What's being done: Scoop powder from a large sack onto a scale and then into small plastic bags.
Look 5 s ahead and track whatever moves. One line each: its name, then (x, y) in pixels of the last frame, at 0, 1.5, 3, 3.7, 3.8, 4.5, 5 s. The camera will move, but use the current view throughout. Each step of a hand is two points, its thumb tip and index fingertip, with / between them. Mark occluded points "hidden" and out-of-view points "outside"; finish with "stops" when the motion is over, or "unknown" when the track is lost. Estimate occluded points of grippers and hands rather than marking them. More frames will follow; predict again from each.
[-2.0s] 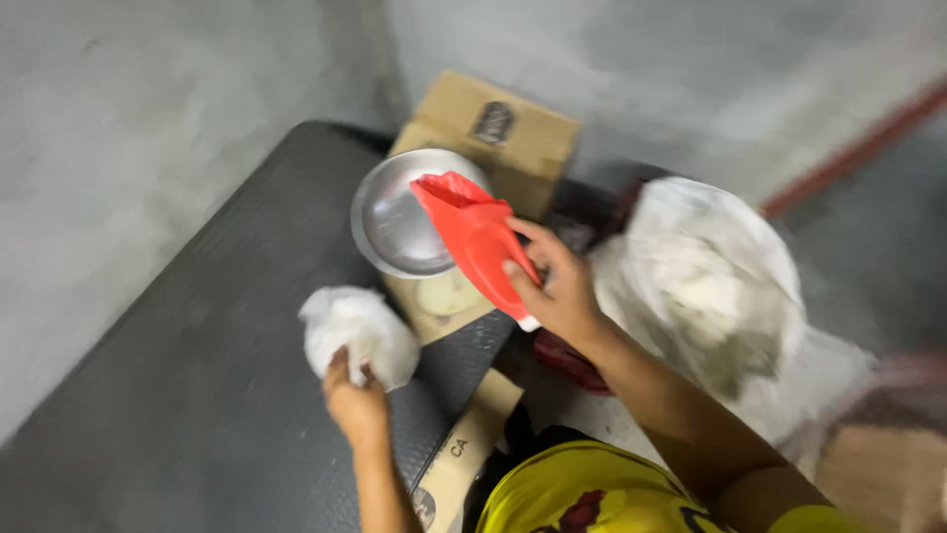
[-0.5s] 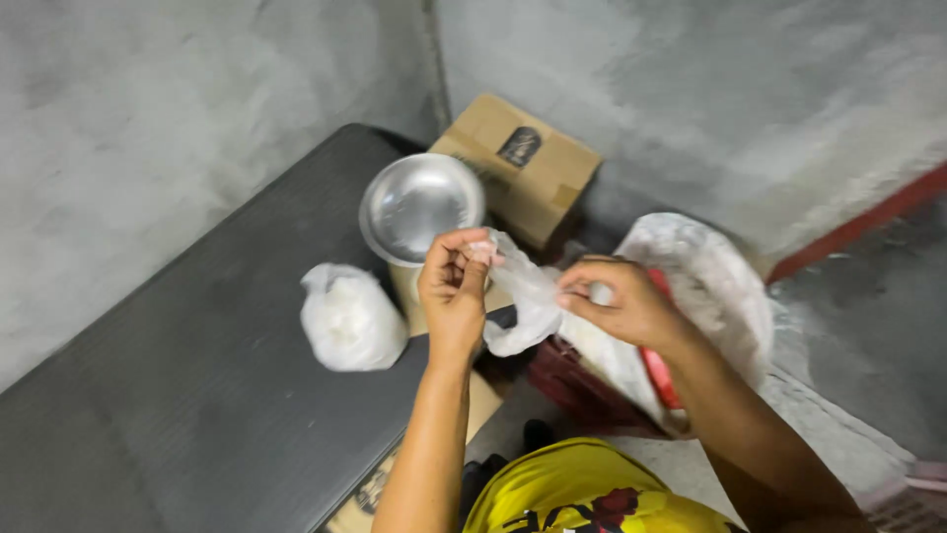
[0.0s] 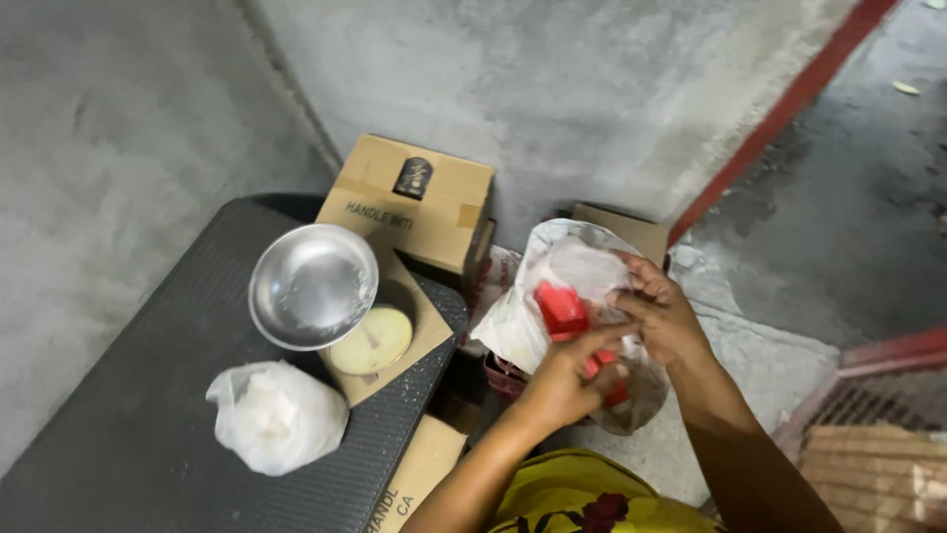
red plastic scoop: (574, 329) (574, 329) (574, 329) (574, 329) (574, 329) (569, 327) (637, 333)
thin translucent plastic bag: (589, 275) (296, 266) (290, 279) (307, 270) (307, 279) (314, 288) (314, 288)
left hand: (623, 372)/(635, 330) (234, 291)/(224, 276) (274, 306)/(267, 291) (316, 303)/(318, 289) (317, 310)/(307, 283) (394, 361)/(388, 328) (541, 320)/(513, 326)
right hand: (611, 297)/(610, 256) (331, 251)/(331, 249) (350, 260)/(303, 241) (328, 308)/(313, 286) (333, 314)/(324, 276) (547, 354)/(564, 336) (668, 339)/(674, 322)

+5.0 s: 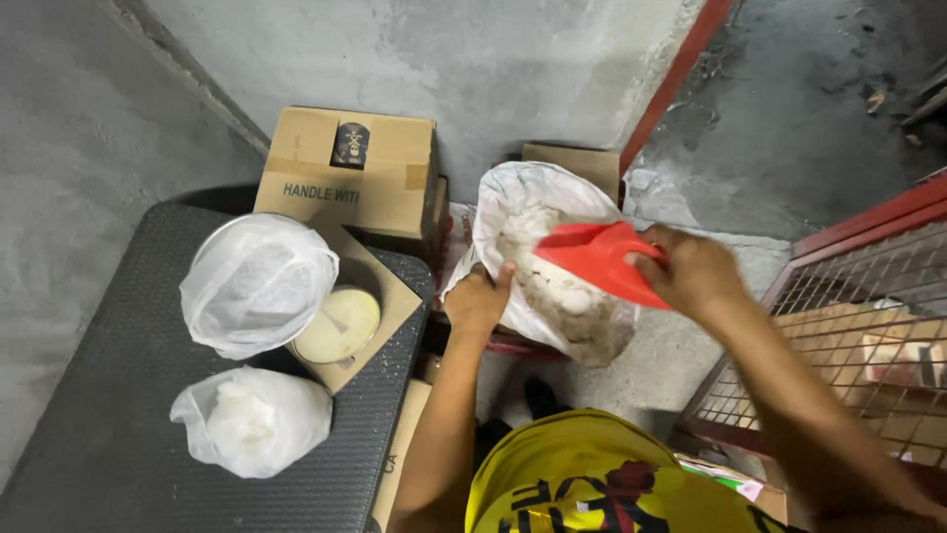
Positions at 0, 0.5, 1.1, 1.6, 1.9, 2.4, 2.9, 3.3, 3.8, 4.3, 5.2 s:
red plastic scoop: (607, 261) (566, 274) (610, 290) (592, 285) (596, 289) (618, 329) (453, 357) (303, 289) (241, 258) (253, 266) outside
left hand: (508, 267)/(482, 279) (497, 314)/(489, 315) (499, 311)/(487, 316) (537, 357)/(515, 354) (519, 385)/(503, 382) (523, 423)/(477, 393) (407, 473)/(331, 466) (302, 372)/(235, 370) (280, 317)/(241, 321) (272, 384)/(199, 401) outside
right hand: (637, 260)/(640, 242) (572, 280)/(579, 266) (622, 296)/(631, 285) (593, 297)/(606, 282) (597, 298)/(611, 285) (625, 316)/(639, 304) (482, 309)/(494, 278) (328, 261)/(311, 226) (271, 242)/(272, 216) (278, 230)/(285, 218) (254, 493)/(216, 480)

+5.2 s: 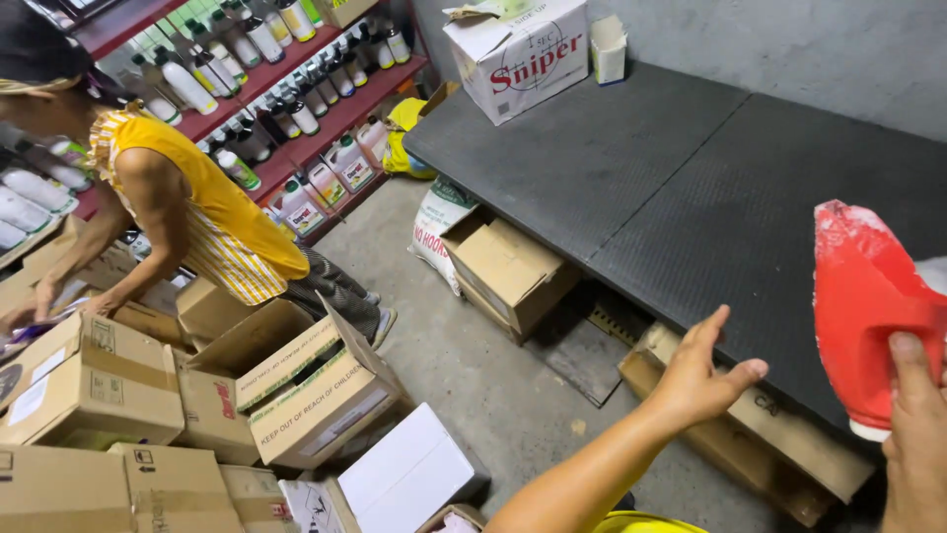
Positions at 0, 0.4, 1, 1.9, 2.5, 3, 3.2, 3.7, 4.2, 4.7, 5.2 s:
red plastic scoop: (876, 314) outside outside outside outside outside outside outside outside outside outside
left hand: (761, 369)/(719, 309) (873, 489)/(820, 405) outside outside outside outside outside outside outside outside outside
right hand: (899, 337)/(915, 312) outside outside outside outside outside outside outside outside outside outside

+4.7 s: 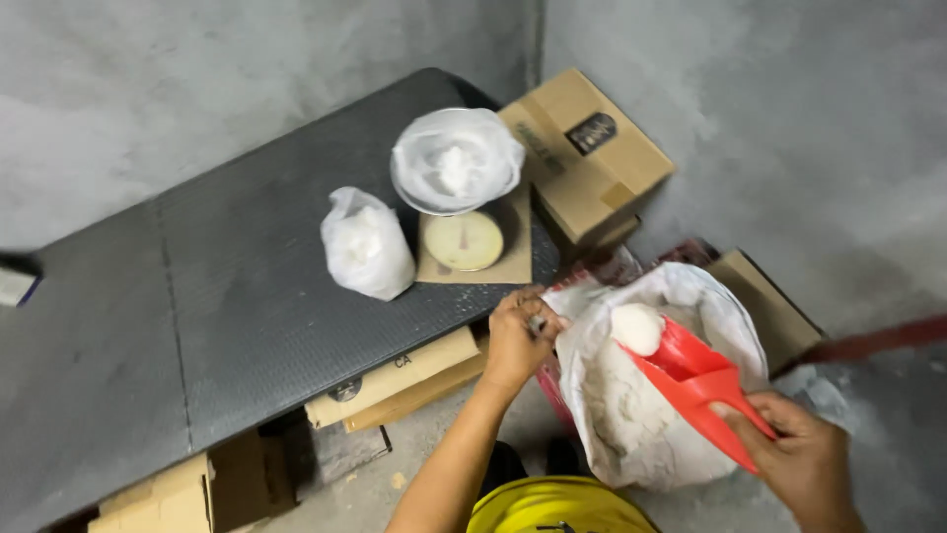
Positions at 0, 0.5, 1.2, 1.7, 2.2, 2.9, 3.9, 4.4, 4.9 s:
red plastic scoop: (698, 382) (535, 188) (452, 143) (491, 166) (644, 310) (644, 416) (618, 388) (624, 388) (511, 268)
left hand: (558, 324)/(556, 313) (426, 190)/(413, 162) (418, 199)/(398, 161) (374, 224)/(329, 182) (502, 368)/(480, 325) (546, 394)/(559, 394) (540, 381)/(550, 365) (533, 354)/(533, 330) (439, 259)/(427, 232)
right hand: (726, 412)/(739, 402) (553, 194)/(573, 182) (465, 151)/(474, 138) (496, 160)/(515, 159) (681, 315)/(677, 328) (645, 446)/(665, 454) (617, 402)/(633, 412) (633, 412)/(651, 419) (528, 289)/(549, 287)

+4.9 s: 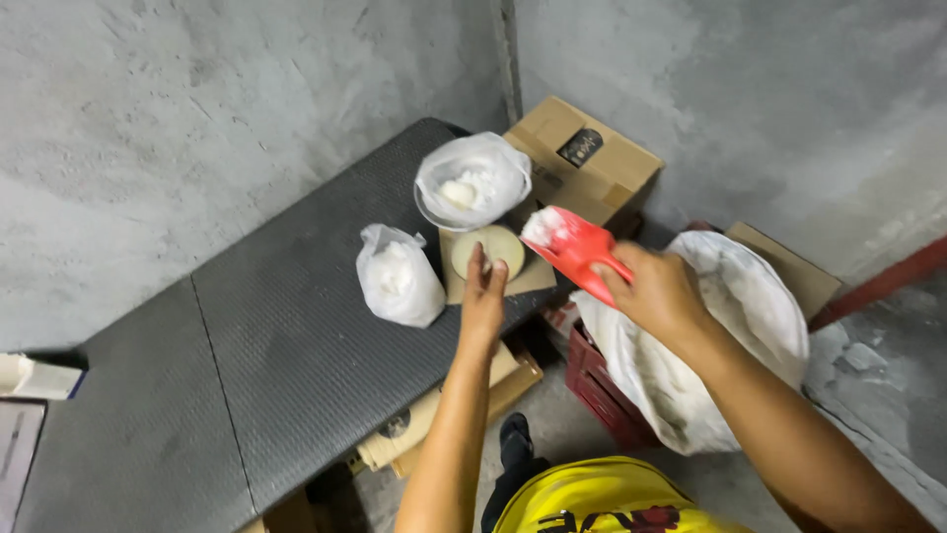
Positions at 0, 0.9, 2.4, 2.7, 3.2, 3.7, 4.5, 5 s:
red plastic scoop: (577, 252) (450, 171) (715, 393) (692, 405) (671, 378) (665, 363) (671, 332) (513, 203)
left hand: (500, 264)/(480, 245) (429, 195)/(435, 164) (614, 363)/(610, 319) (627, 400)/(621, 346) (628, 406)/(617, 354) (636, 409)/(624, 356) (585, 341)/(557, 292) (456, 240)/(425, 205)
right hand: (598, 266)/(615, 262) (458, 160)/(465, 164) (722, 400)/(747, 405) (696, 419)/(721, 421) (672, 390)/(692, 393) (665, 375)/(682, 376) (685, 344)/(712, 340) (524, 210)/(545, 196)

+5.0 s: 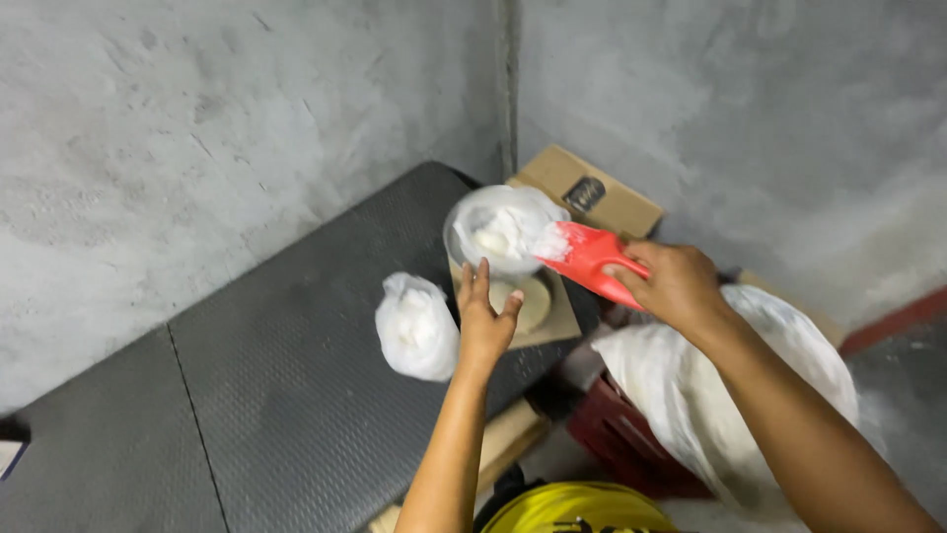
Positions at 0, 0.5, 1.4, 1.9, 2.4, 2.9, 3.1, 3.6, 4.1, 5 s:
red plastic scoop: (592, 261) (510, 229) (618, 259) (813, 395) (722, 440) (717, 427) (714, 423) (709, 396) (723, 408) (688, 343)
left hand: (520, 296)/(485, 259) (501, 266)/(474, 242) (612, 349)/(569, 300) (704, 426)/(668, 362) (706, 468)/(684, 402) (715, 480)/(686, 406) (712, 475)/(685, 401) (707, 468)/(680, 406) (708, 467)/(679, 403) (593, 353)/(555, 314)
right hand: (608, 269)/(625, 254) (521, 231)/(530, 223) (636, 265)/(653, 264) (844, 420)/(838, 428) (727, 444)/(726, 443) (717, 434)/(719, 435) (715, 433)/(715, 430) (710, 413)/(715, 412) (736, 417)/(742, 412) (733, 361)/(736, 349)

